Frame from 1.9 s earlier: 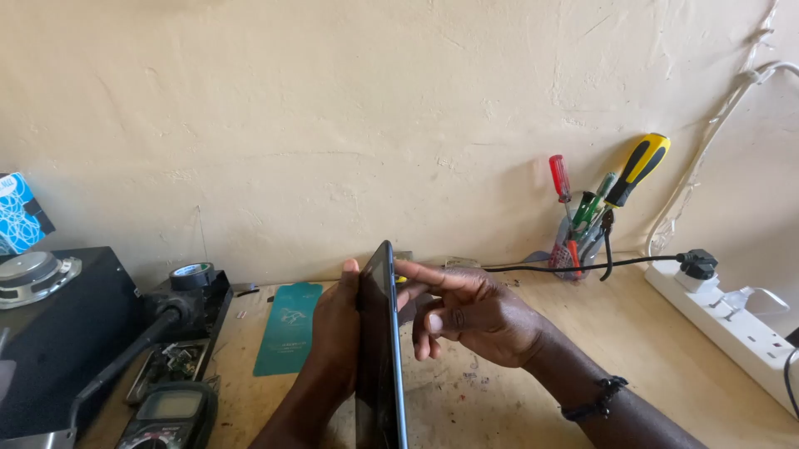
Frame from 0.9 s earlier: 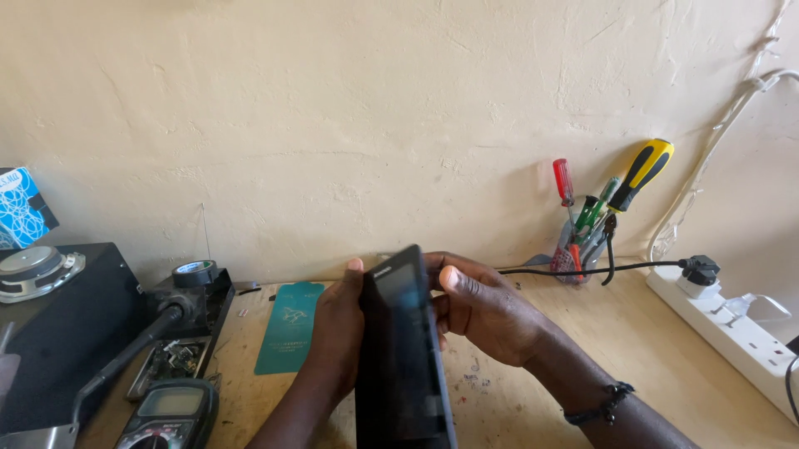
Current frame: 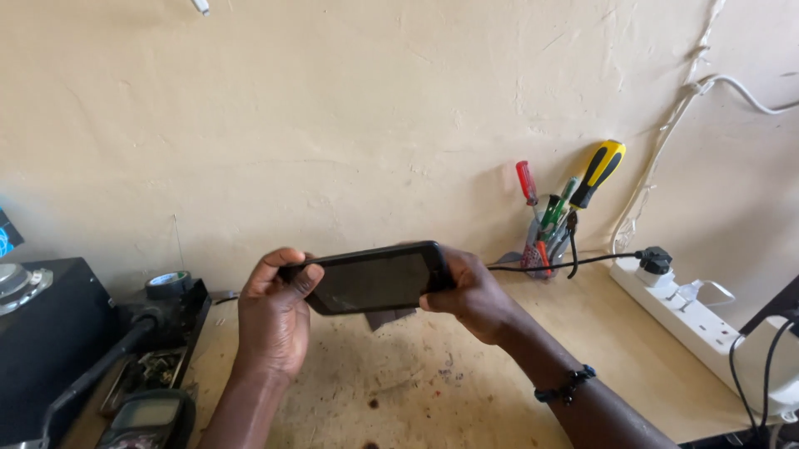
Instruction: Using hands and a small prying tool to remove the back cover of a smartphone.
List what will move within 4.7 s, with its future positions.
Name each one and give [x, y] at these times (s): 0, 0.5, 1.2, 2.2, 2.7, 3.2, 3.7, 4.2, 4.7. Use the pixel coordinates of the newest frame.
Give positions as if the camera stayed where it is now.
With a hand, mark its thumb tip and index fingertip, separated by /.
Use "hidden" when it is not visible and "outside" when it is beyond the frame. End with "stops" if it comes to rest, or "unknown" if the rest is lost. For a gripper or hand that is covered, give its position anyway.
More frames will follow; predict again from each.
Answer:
black tablet-sized smartphone: [371, 279] [341, 271] [333, 282] [337, 289] [342, 296] [336, 301] [333, 291] stops
left hand: [315, 272]/[300, 257] [285, 261]/[292, 249] [276, 268]/[328, 242] [296, 264]/[288, 243] [315, 267]/[299, 243] [324, 271]/[301, 239] [356, 289]/[278, 222] [391, 318]/[286, 220] [394, 320]/[287, 223]
right hand: [421, 304]/[395, 256] [384, 322]/[366, 276] [377, 347]/[359, 280] [416, 343]/[352, 288] [385, 319]/[354, 295] [382, 322]/[354, 297] [384, 304]/[362, 280] [388, 278]/[368, 273] [394, 285]/[372, 277]

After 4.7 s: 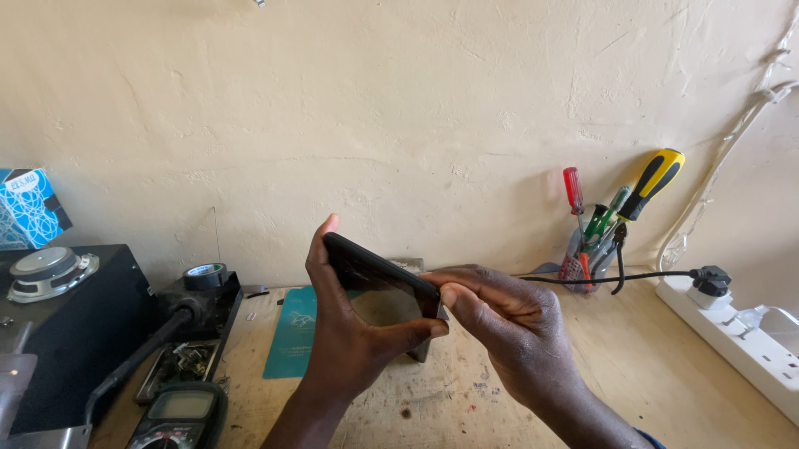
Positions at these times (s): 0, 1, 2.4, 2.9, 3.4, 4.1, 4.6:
black tablet-sized smartphone: [383, 294] [381, 297] [351, 276] [353, 277] [349, 284] [362, 282] [373, 271]
left hand: [443, 327]/[332, 219] [437, 316]/[327, 227] [392, 274]/[278, 234] [376, 266]/[273, 235] [325, 251]/[318, 241] [365, 260]/[292, 245] [427, 306]/[315, 240]
right hand: [447, 290]/[420, 280] [437, 287]/[416, 268] [414, 310]/[391, 295] [434, 340]/[407, 320] [435, 340]/[410, 320] [441, 333]/[414, 306] [445, 336]/[417, 298]

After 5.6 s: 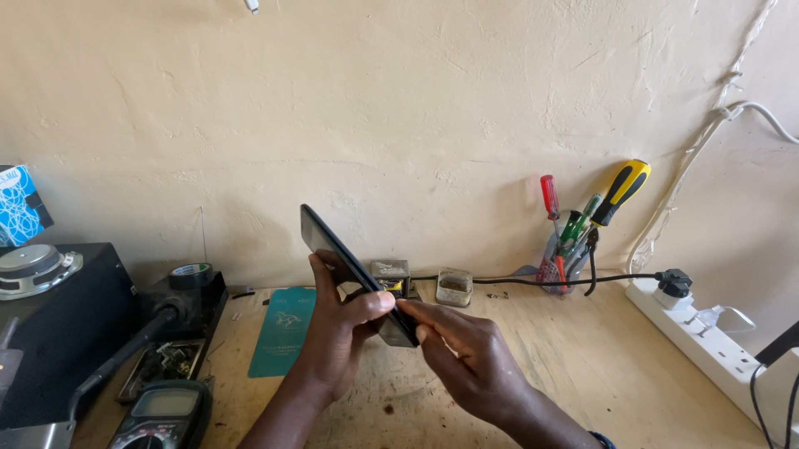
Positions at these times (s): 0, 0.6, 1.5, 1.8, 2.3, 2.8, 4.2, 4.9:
black tablet-sized smartphone: [358, 276] [348, 275] [343, 274] [344, 276] [345, 278] [349, 275] [361, 270] [335, 268]
left hand: [385, 294]/[313, 252] [359, 277]/[349, 289] [341, 263]/[353, 285] [342, 265]/[358, 285] [344, 264]/[364, 285] [348, 268]/[360, 289] [410, 324]/[317, 221] [357, 295]/[332, 239]
right hand: [421, 330]/[397, 299] [415, 322]/[392, 289] [401, 312]/[388, 291] [400, 312]/[384, 287] [400, 311]/[384, 291] [402, 312]/[388, 293] [410, 261]/[385, 230] [413, 295]/[393, 285]

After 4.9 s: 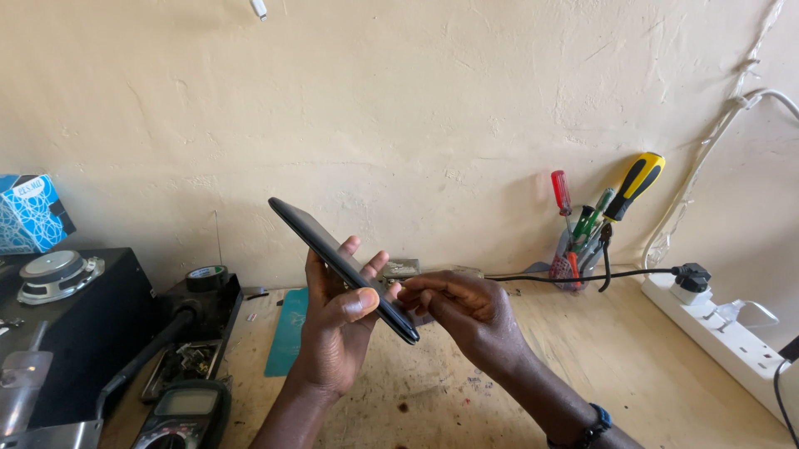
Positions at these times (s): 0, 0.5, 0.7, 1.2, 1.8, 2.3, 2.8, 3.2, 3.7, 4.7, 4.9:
black tablet-sized smartphone: [345, 268] [350, 263] [349, 263] [338, 259] [344, 270] [344, 271] [343, 263] [356, 265] [379, 288] [395, 315] [394, 317]
left hand: [367, 295]/[341, 240] [377, 285]/[327, 236] [378, 284]/[327, 238] [395, 284]/[292, 234] [347, 269]/[347, 245] [345, 273]/[345, 231] [374, 271]/[330, 246] [395, 281]/[353, 255] [347, 257]/[312, 217] [385, 287]/[387, 282] [381, 285]/[383, 281]
right hand: [423, 294]/[403, 284] [416, 299]/[396, 292] [414, 296]/[396, 289] [403, 308]/[396, 295] [403, 325]/[391, 309] [396, 336]/[388, 320] [406, 305]/[404, 299] [404, 296]/[402, 283] [423, 291]/[420, 278] [421, 293]/[411, 290] [416, 297]/[411, 286]

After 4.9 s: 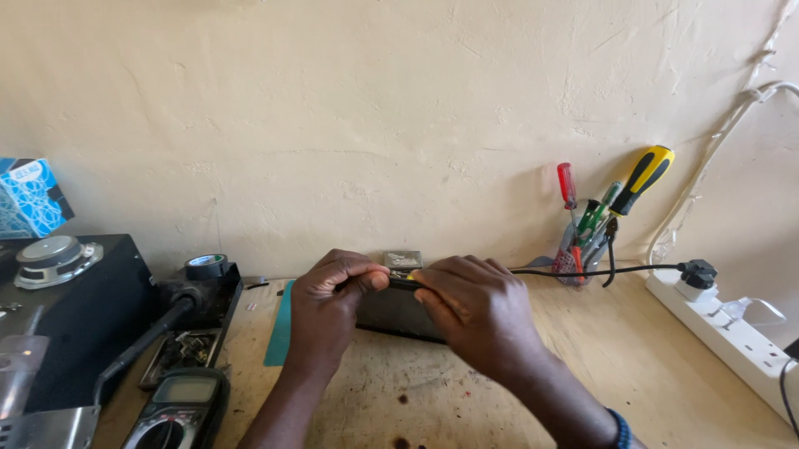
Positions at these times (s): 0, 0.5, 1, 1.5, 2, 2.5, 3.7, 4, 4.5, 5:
black tablet-sized smartphone: [397, 308] [401, 288] [400, 291] [394, 286] [354, 263] [337, 259] [344, 264] stops
left hand: [384, 275]/[386, 272] [374, 259]/[359, 244] [385, 272]/[372, 266] [356, 257]/[335, 232] [370, 267]/[387, 237] [348, 258]/[352, 222] [352, 275]/[373, 222] [354, 275]/[376, 224] [369, 264]/[372, 233] [374, 259]/[366, 239]
right hand: [420, 288]/[415, 277] [434, 286]/[429, 267] [426, 280]/[424, 283] [430, 311]/[429, 299] [400, 350]/[400, 285] [425, 316]/[406, 307] [432, 308]/[424, 305] [438, 301]/[429, 297] [409, 326]/[403, 322] [411, 320]/[403, 318]

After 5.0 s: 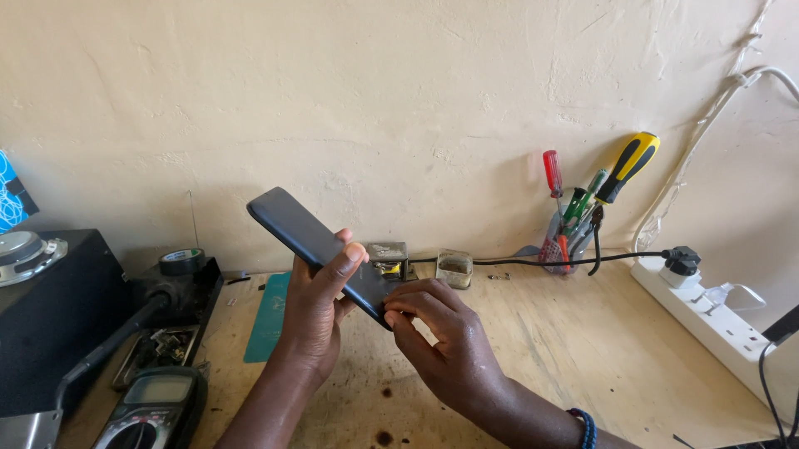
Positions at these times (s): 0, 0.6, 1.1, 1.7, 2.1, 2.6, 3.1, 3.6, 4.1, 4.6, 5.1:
black tablet-sized smartphone: [325, 254] [336, 261] [328, 256] [344, 261] [350, 267] [361, 273] [332, 257] [338, 270] [319, 268] [363, 277] [309, 270]
left hand: [354, 252]/[347, 231] [369, 257]/[324, 229] [350, 250]/[360, 235] [364, 271]/[387, 238] [371, 270]/[400, 244] [383, 283]/[413, 252] [352, 259]/[355, 228] [362, 258]/[374, 253] [337, 254]/[346, 242] [389, 257]/[360, 231] [362, 272]/[349, 248]
right hand: [392, 314]/[384, 311] [399, 307]/[393, 306] [392, 320]/[385, 309] [387, 347]/[387, 327] [396, 330]/[394, 322] [398, 321]/[394, 304] [409, 318]/[402, 303] [472, 257]/[462, 261] [518, 236]/[513, 234] [327, 184]/[324, 187] [252, 197]/[255, 201]

